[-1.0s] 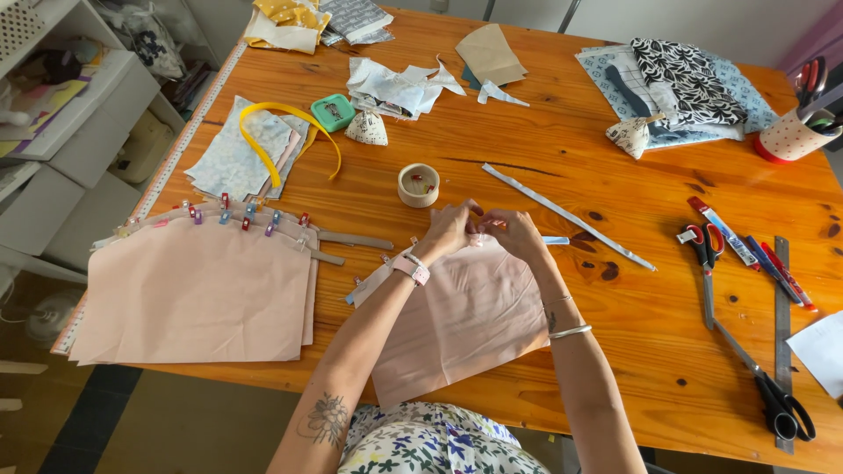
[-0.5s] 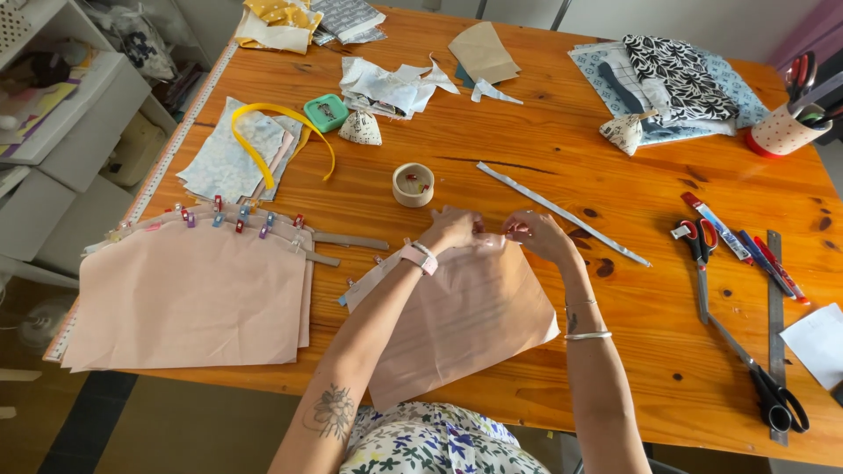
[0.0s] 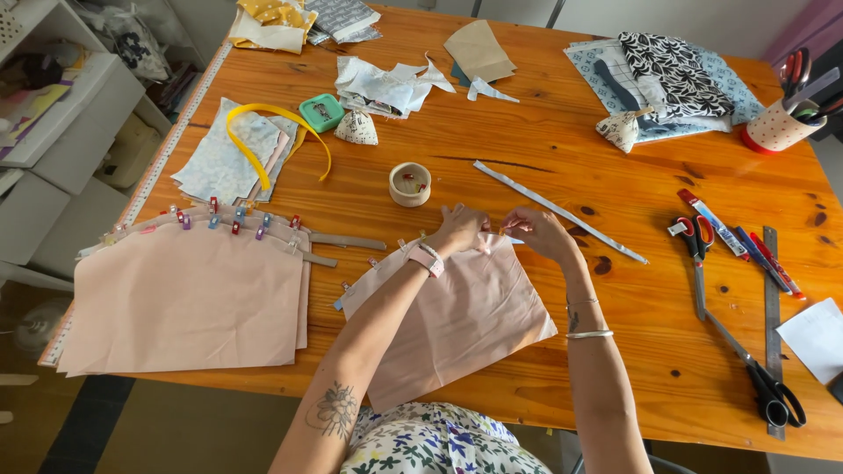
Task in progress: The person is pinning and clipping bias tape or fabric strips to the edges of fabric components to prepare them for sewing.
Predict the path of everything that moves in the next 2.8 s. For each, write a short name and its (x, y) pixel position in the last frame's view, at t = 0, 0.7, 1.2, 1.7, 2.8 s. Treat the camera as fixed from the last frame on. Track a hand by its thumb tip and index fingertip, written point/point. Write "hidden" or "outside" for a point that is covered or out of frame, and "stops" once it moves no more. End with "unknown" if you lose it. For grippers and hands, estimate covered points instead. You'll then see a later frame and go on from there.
left hand: (487, 251)/(485, 233) (492, 244)/(485, 235) (486, 241)/(484, 244) (488, 238)/(488, 241) (401, 275)/(395, 260)
right hand: (503, 232)/(502, 226) (499, 226)/(502, 221) (500, 223)/(503, 216) (499, 224)/(500, 216) (506, 259)/(507, 238)

